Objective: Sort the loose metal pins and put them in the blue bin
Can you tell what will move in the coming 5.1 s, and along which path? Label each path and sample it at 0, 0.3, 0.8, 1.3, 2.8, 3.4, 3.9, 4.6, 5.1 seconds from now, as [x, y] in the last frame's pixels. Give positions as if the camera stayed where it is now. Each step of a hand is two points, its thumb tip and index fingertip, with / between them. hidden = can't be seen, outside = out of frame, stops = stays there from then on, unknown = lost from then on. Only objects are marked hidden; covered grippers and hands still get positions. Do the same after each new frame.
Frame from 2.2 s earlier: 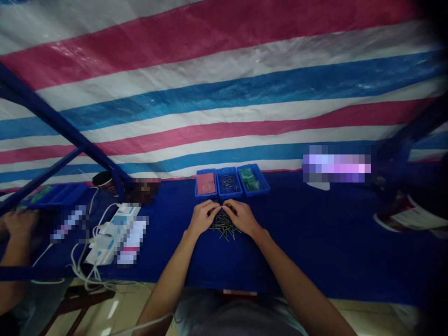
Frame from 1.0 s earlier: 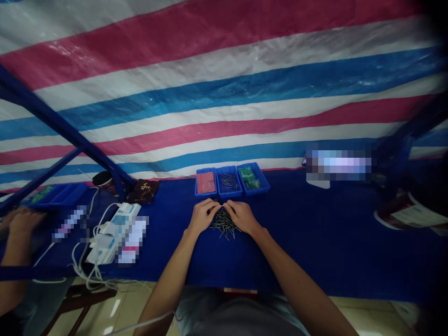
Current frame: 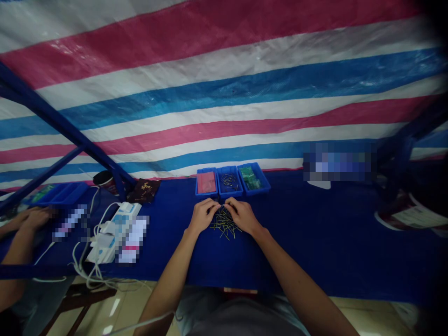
thin metal pin: [223, 205] [222, 205] [228, 198] [233, 196] hidden hidden hidden hidden hidden
right hand: [226, 205]/[225, 207] [226, 205]/[225, 207] [234, 199]/[232, 205] [236, 197]/[232, 195] [226, 206]/[223, 201] [226, 207]/[222, 207] [226, 206]/[220, 205] [226, 206]/[223, 208] [227, 205]/[225, 210]

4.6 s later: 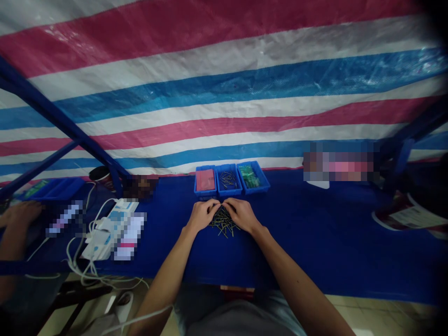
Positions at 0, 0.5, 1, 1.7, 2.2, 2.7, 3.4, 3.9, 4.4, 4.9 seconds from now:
thin metal pin: [221, 204] [222, 204] [222, 204] [223, 204] [223, 203] [221, 203] [223, 203] [222, 203] [240, 188] [255, 173]
left hand: [219, 205]/[220, 205] [219, 205]/[221, 205] [219, 205]/[221, 205] [219, 205]/[220, 205] [219, 205]/[220, 205] [218, 205]/[220, 205] [219, 205]/[220, 205] [219, 204]/[220, 205] [209, 199]/[210, 200] [211, 205]/[211, 203]
right hand: [225, 204]/[222, 206] [225, 203]/[224, 207] [227, 202]/[226, 207] [227, 203]/[224, 204] [227, 202]/[225, 204] [228, 203]/[225, 204] [227, 203]/[225, 205] [226, 203]/[223, 204] [242, 190]/[239, 188] [255, 175]/[255, 175]

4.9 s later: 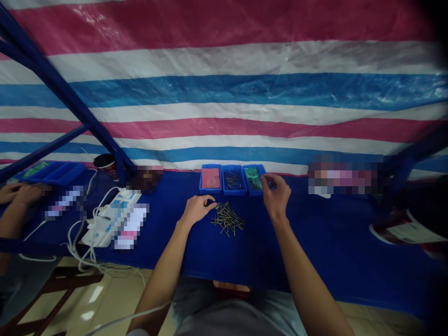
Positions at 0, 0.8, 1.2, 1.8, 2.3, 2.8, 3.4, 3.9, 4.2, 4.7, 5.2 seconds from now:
left hand: [215, 204]/[215, 202] [217, 200]/[217, 200] [223, 204]/[223, 203] stops
right hand: [263, 178]/[262, 178] [232, 199]/[229, 197] [230, 202]/[225, 203] [227, 204]/[223, 202] [228, 203]/[224, 203] [228, 204]/[224, 205] [229, 203]/[226, 208] [228, 202]/[226, 203] [228, 202]/[225, 204] [228, 201]/[229, 208] [230, 202]/[226, 203]

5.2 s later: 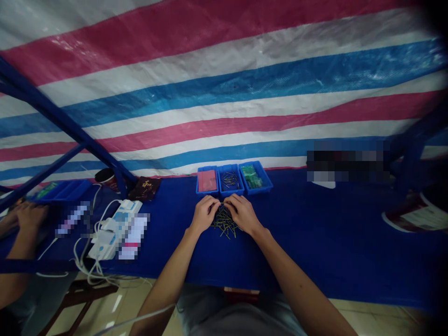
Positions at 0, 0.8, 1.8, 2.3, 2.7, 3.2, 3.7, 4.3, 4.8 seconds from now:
right hand: [226, 203]/[224, 205] [226, 204]/[222, 205] [222, 211]/[222, 211] [229, 203]/[227, 203] [238, 203]/[233, 201] [235, 208]/[232, 207] [237, 208]/[233, 210] [235, 200]/[233, 202] [228, 204]/[222, 205]

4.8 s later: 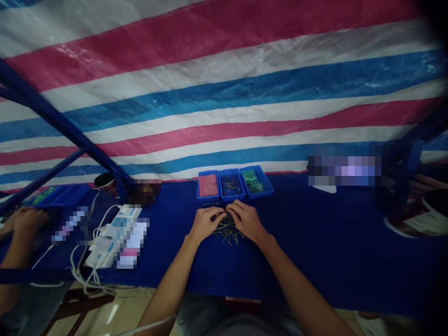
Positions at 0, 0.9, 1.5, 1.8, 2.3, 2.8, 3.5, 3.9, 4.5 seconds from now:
right hand: [230, 209]/[224, 210] [226, 211]/[221, 210] [227, 210]/[221, 210] [227, 210]/[222, 211] [228, 209]/[225, 209] [228, 209]/[226, 214] [228, 209]/[223, 210] [228, 209]/[225, 213] [228, 205]/[237, 218]

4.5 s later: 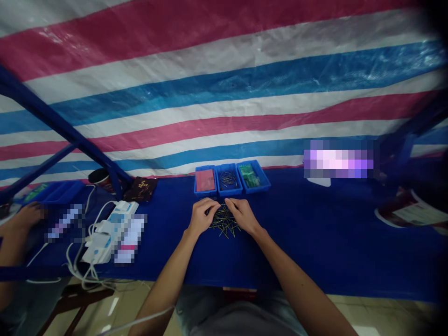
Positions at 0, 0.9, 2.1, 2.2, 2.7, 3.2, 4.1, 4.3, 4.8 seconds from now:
right hand: [226, 200]/[234, 212] [234, 204]/[227, 203] [226, 206]/[222, 207] [226, 205]/[222, 207] [226, 205]/[221, 204] [227, 205]/[223, 208] [226, 203]/[230, 214] [227, 204]/[227, 208] [227, 205]/[223, 207]

